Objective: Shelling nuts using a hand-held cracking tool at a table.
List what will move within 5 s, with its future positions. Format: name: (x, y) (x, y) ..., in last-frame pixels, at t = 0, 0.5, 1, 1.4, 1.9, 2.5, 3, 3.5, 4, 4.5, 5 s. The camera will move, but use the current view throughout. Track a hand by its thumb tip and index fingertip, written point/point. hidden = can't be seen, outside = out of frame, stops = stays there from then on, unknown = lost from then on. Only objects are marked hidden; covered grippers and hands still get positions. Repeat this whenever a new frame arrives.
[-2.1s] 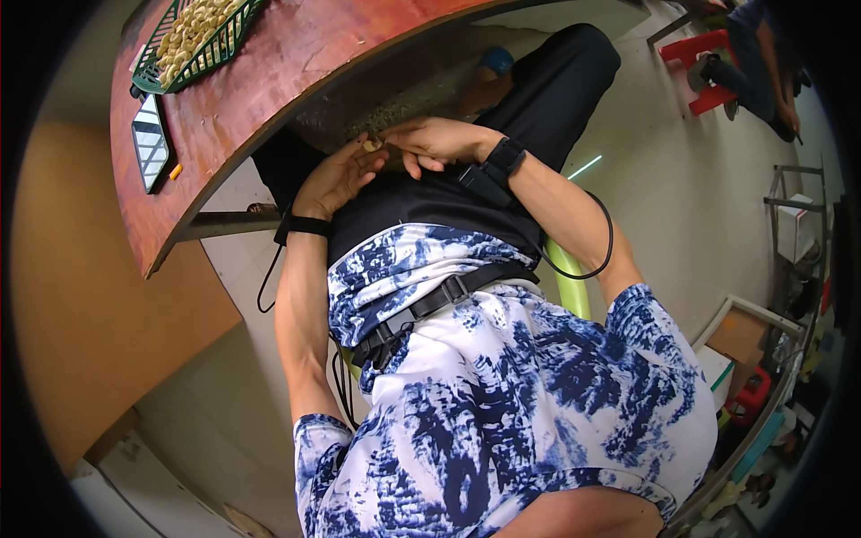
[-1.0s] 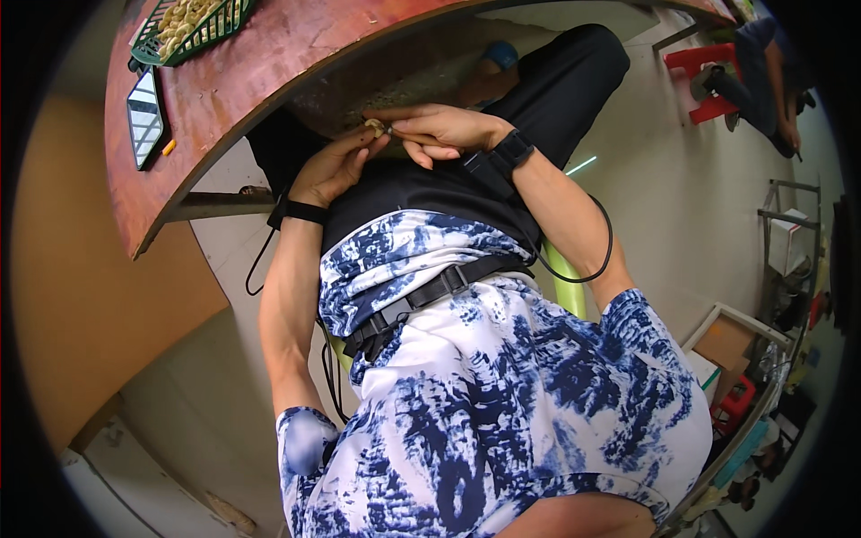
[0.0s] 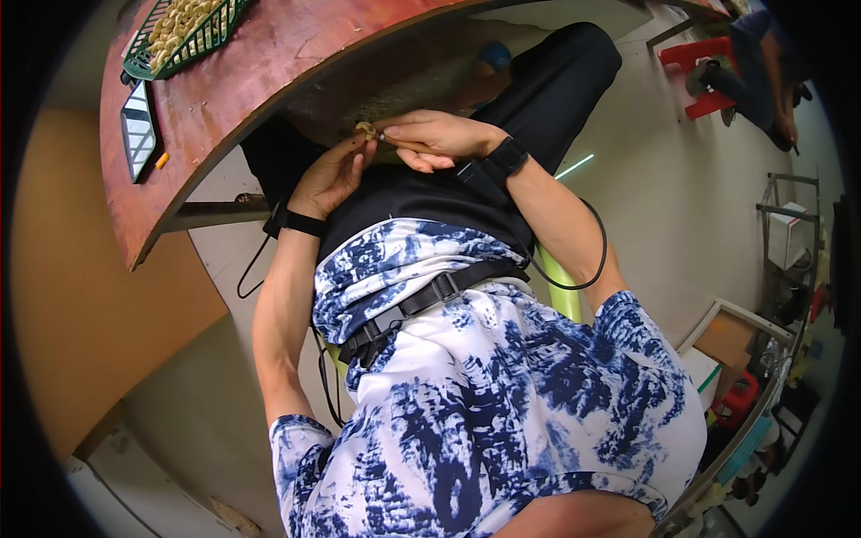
right hand: (392, 128)/(375, 145) (397, 119)/(379, 139) (393, 129)/(396, 157) (386, 123)/(369, 137) (388, 124)/(389, 150) (387, 118)/(383, 146) (387, 126)/(379, 148) (383, 128)/(364, 132) (387, 121)/(367, 134) (387, 120)/(383, 148) (382, 119)/(367, 124)

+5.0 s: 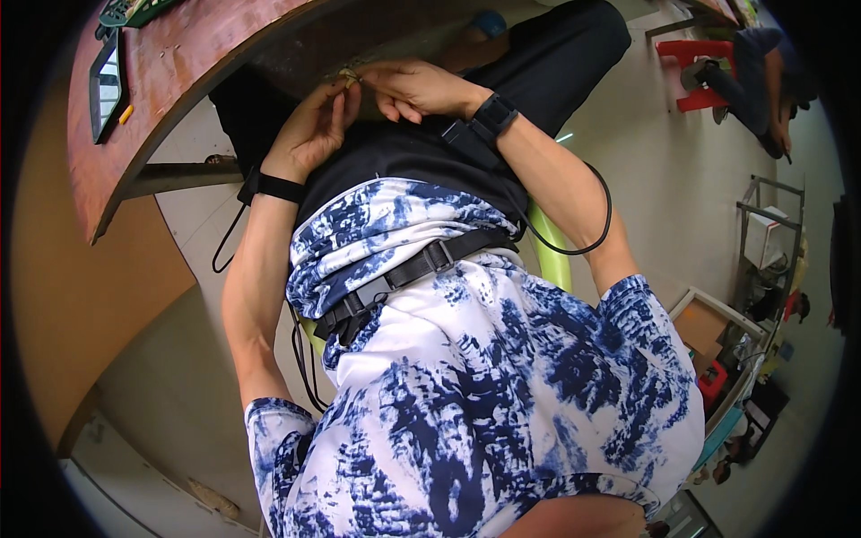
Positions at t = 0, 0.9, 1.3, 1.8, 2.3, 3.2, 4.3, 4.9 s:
pale cashew nut: (348, 75) (350, 80) (373, 149) (397, 167) (408, 166) hidden hidden hidden
small wooden-handled shelling knife: (378, 87) hidden hidden hidden (380, 61) (351, 80) stops
left hand: (336, 82)/(345, 79) (337, 90)/(355, 80) (366, 155)/(376, 125) (375, 162)/(398, 146) (390, 155)/(420, 160) unknown
right hand: (372, 73)/(352, 78) (386, 49)/(361, 66) (388, 47)/(366, 60) (389, 49)/(371, 66) (381, 56)/(368, 75) (357, 81)/(351, 94) (358, 86)/(359, 101) (354, 85)/(355, 102)

